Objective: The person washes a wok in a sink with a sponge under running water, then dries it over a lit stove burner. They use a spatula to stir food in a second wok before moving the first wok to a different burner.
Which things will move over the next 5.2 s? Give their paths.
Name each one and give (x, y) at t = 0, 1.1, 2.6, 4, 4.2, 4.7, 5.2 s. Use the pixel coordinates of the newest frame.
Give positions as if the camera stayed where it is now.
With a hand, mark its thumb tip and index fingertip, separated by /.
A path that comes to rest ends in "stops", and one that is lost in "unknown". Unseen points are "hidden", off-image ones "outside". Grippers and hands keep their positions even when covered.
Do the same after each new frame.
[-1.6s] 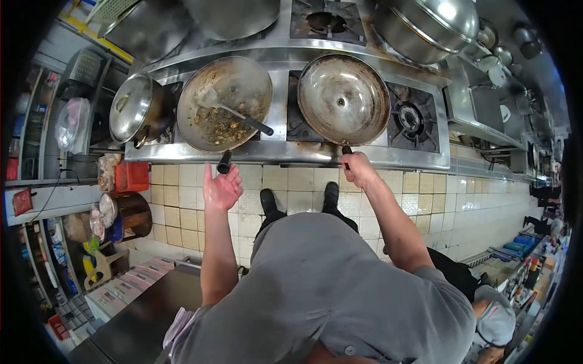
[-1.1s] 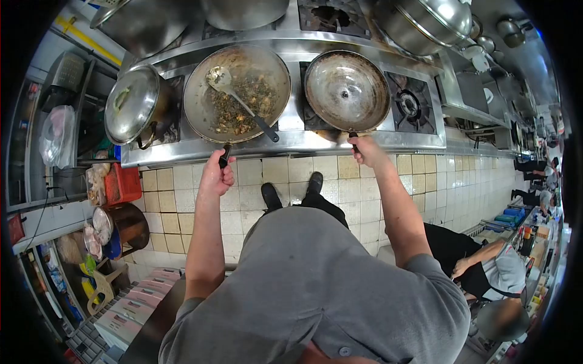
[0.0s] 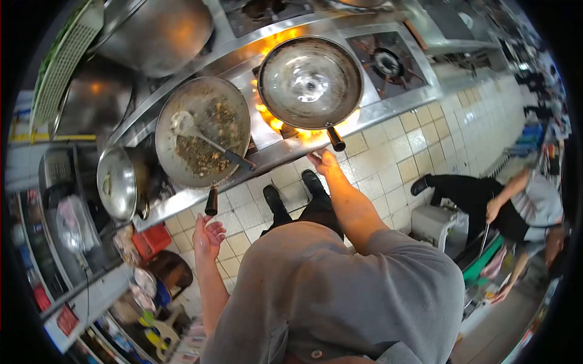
wok with stir-fried food: (203, 132) (197, 138) stops
metal spatula with black handle: (214, 145) (214, 145) (227, 148) (221, 124) (220, 119) (230, 116) (249, 155)
left hand: (197, 213)/(210, 215) (206, 199)/(212, 210) (199, 206)/(191, 200) stops
right hand: (317, 145)/(316, 143) (275, 166)/(280, 146) (232, 179)/(227, 163) (228, 145)/(230, 135) (225, 145)/(227, 135) (236, 147)/(237, 136) (249, 185)/(254, 173)

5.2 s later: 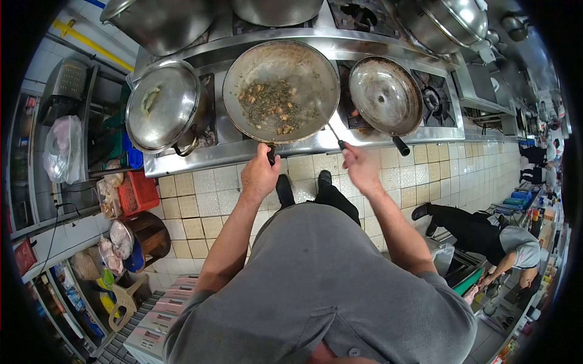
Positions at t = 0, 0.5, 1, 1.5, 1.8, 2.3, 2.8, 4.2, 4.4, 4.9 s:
metal spatula with black handle: (330, 128) (361, 139) (348, 123) (334, 132) (320, 138) (323, 128) (308, 116) (317, 142) stops
left hand: (278, 155)/(267, 149) (277, 156)/(266, 149) (280, 155)/(267, 150) (277, 152)/(268, 154) (276, 153)/(277, 161) (275, 153)/(277, 159) (275, 153)/(276, 159) (240, 163)/(257, 171) (224, 200)/(229, 204) (294, 246)/(290, 247)
right hand: (347, 149)/(347, 142) (395, 161)/(390, 146) (384, 152)/(382, 137) (365, 155)/(367, 143) (355, 166)/(353, 152) (354, 151)/(351, 135) (332, 141)/(331, 125) (378, 170)/(377, 165) (395, 179)/(398, 177) (405, 151)/(406, 144)

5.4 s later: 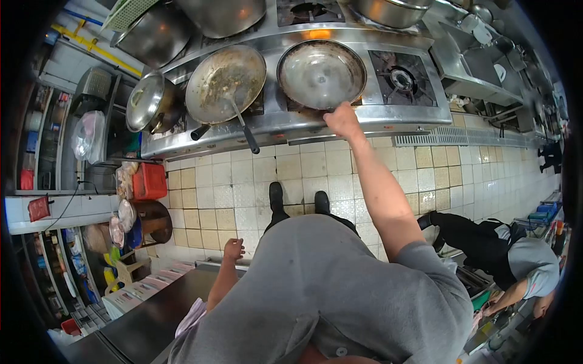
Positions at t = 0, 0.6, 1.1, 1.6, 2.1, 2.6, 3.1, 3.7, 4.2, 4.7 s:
empty steel wok with black handle: (322, 76) (344, 99) (375, 94) (326, 75) (317, 73) stops
left hand: (243, 237)/(240, 238) (243, 222)/(241, 224) (252, 213)/(252, 215) (252, 228)/(251, 229) (248, 236)/(247, 237) (249, 227)/(249, 229) (250, 228)/(249, 229) (260, 210)/(257, 211) (289, 192)/(285, 194) (319, 129)/(312, 131)
right hand: (329, 114)/(335, 113) (333, 164)/(338, 166) (350, 158)/(354, 158) (324, 114)/(328, 111) (322, 113)/(325, 112) (316, 111)/(325, 112) (318, 110)/(331, 112) (319, 114)/(328, 109) (338, 143)/(346, 137) (371, 260)/(369, 262)

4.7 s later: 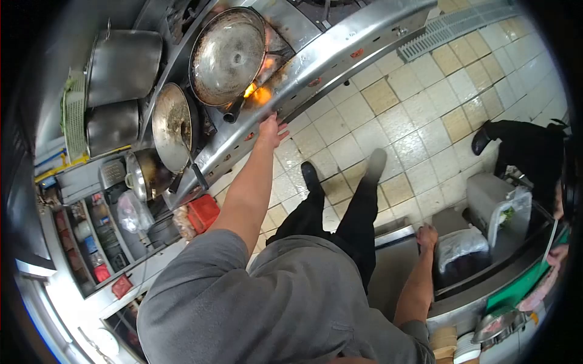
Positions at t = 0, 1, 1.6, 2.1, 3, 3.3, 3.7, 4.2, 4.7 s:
left hand: (276, 109)/(276, 112) (276, 108)/(278, 111) (275, 108)/(277, 111) (280, 120)/(279, 122) (256, 217)/(256, 214) (244, 210)/(247, 212) (235, 206)/(234, 205) (222, 206)/(226, 207) (222, 210)/(225, 210)
right hand: (425, 220)/(423, 223) (406, 216)/(403, 217) (405, 209)/(403, 210) (404, 214)/(402, 221) (369, 160)/(378, 160) (305, 159)/(314, 157) (300, 174)/(311, 172) (331, 184)/(337, 187) (318, 176)/(326, 179)

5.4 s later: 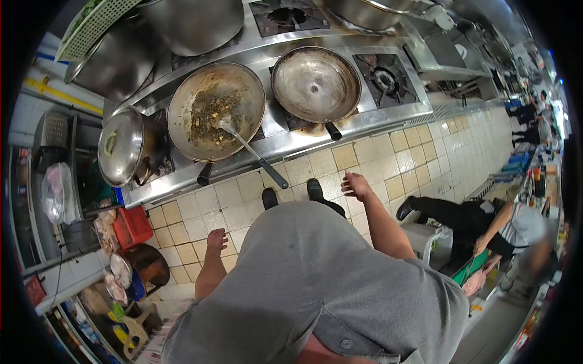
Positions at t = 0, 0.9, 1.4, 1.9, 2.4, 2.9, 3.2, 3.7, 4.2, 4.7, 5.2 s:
empty steel wok with black handle: (315, 85) (315, 86) (316, 92) (330, 89) (331, 88) (329, 85) (327, 84) (325, 81) (327, 84) (328, 92) (315, 84)
left hand: (224, 226)/(224, 228) (259, 246)/(256, 244) (255, 242)/(254, 241) (258, 235)/(259, 236) (257, 236)/(257, 237) (256, 237)/(256, 237) stops
right hand: (345, 171)/(343, 180) (334, 130)/(336, 128) (342, 134)/(342, 140) (375, 91)/(384, 89) (374, 87)/(385, 85) (370, 76)/(382, 72) (364, 66)/(378, 62) (360, 56)/(375, 52) (365, 64)/(378, 60) (375, 102)/(387, 102) (353, 113)/(364, 115)

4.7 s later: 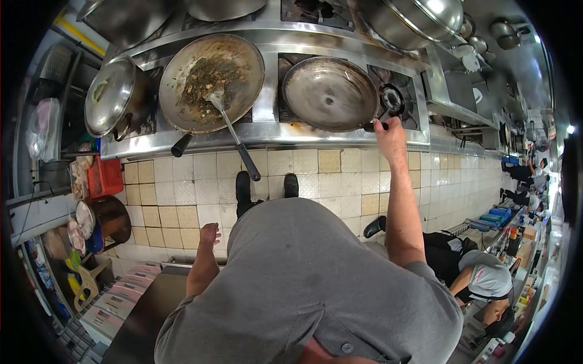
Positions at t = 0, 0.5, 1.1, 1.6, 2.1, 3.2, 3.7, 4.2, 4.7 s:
empty steel wok with black handle: (331, 94) (321, 82) (320, 74) (321, 75) (321, 75) (315, 79) stops
right hand: (375, 118)/(387, 122) (349, 123)/(359, 128) (331, 122)/(342, 124) (331, 123)/(344, 125) (332, 123)/(344, 125) (331, 128)/(338, 140) stops

